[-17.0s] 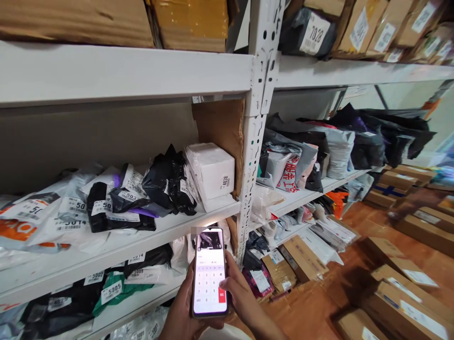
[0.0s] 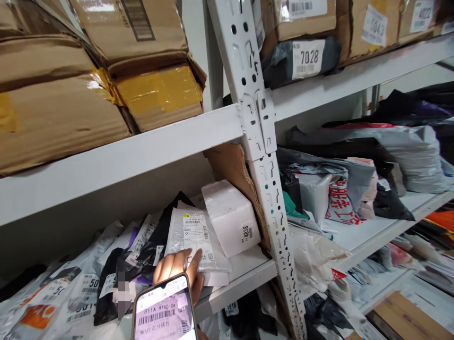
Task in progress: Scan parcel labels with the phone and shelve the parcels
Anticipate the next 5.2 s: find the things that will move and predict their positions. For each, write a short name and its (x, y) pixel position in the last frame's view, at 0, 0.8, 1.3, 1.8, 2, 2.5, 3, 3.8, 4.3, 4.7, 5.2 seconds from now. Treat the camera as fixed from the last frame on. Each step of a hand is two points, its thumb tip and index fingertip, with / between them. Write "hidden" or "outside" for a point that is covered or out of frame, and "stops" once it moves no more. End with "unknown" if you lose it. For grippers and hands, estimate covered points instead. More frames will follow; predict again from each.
small black mailer bag with white label: hidden hidden hidden (234, 313) (234, 313) (234, 313) (234, 313) (246, 314) (252, 314) (246, 313) (238, 311)
left hand: (194, 264)/(201, 250) (178, 299)/(181, 287) outside outside outside outside outside unknown

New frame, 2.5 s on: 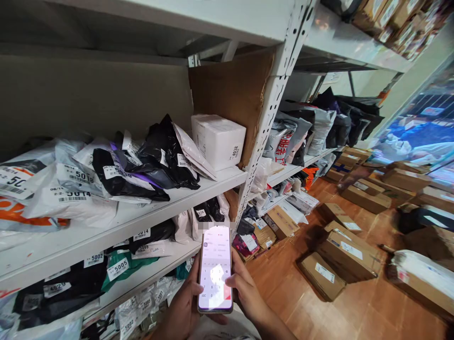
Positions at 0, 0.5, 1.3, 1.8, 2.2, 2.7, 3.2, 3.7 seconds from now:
smartphone: (216, 268) (217, 270) (258, 275) (276, 262) (275, 257) (268, 257) (268, 261) (237, 229)
small black mailer bag with white label: (209, 210) (209, 210) (214, 212) (217, 213) (213, 213) (207, 213) (209, 220) hidden
left hand: (200, 281)/(198, 250) (201, 295)/(199, 253) unknown
right hand: (227, 283)/(220, 246) (222, 267)/(220, 248) (270, 272)/(256, 255) (286, 257)/(275, 248) (285, 252)/(270, 247) (278, 252)/(264, 247) (278, 256)/(264, 250) (246, 225)/(234, 223)

